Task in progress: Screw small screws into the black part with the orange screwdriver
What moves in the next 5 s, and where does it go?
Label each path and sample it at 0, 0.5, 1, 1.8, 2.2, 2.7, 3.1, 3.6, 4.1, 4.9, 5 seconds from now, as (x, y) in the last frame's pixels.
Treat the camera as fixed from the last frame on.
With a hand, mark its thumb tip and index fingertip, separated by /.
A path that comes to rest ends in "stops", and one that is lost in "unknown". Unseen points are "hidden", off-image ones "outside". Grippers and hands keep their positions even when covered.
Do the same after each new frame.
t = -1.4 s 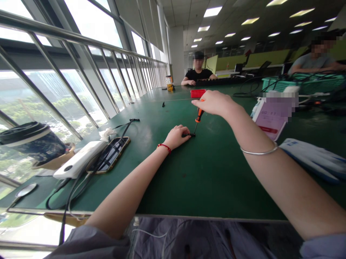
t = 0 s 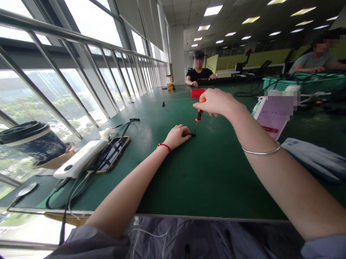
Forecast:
right hand: (194, 107)/(201, 109) (195, 108)/(196, 106) (194, 109)/(197, 109) (195, 104)/(196, 105) (194, 105)/(197, 109) (193, 107)/(196, 110) (195, 108)/(196, 107) (195, 108)/(195, 105) (194, 109)/(194, 107) (194, 110)/(196, 112) (193, 110)/(195, 110)

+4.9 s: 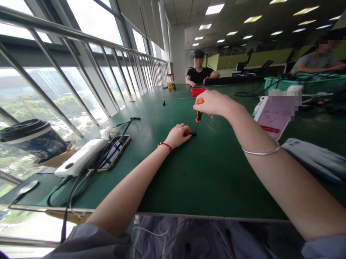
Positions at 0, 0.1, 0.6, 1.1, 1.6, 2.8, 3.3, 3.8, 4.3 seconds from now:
orange and black screwdriver: (200, 115) (199, 115) (199, 115) (199, 116) (198, 116) (198, 114) (197, 119) (205, 122) (199, 128)
right hand: (195, 109)/(197, 111) (195, 109)/(196, 109) (195, 111)/(196, 109) (195, 111)/(197, 113) (197, 112)/(198, 114) (195, 110)/(196, 104) (192, 121)/(196, 124) (201, 130)/(201, 126) (198, 134)/(198, 133)

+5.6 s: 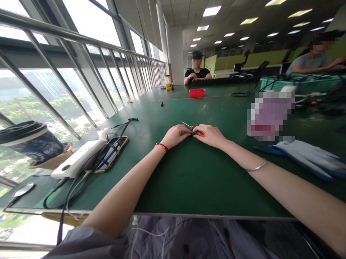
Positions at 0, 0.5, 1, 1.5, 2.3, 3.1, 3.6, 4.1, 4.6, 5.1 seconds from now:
orange and black screwdriver: (194, 129) (195, 130) (194, 130) (196, 129) (195, 129) (195, 129) (195, 128) (195, 128) (202, 120) (202, 122)
right hand: (195, 136)/(193, 133) (195, 136)/(194, 134) (195, 136)/(194, 134) (195, 134)/(194, 133) (195, 135)/(194, 135) (195, 133)/(194, 134) (194, 134)/(193, 134) (195, 133)/(193, 132) (199, 129)/(198, 120) (197, 120)/(203, 119)

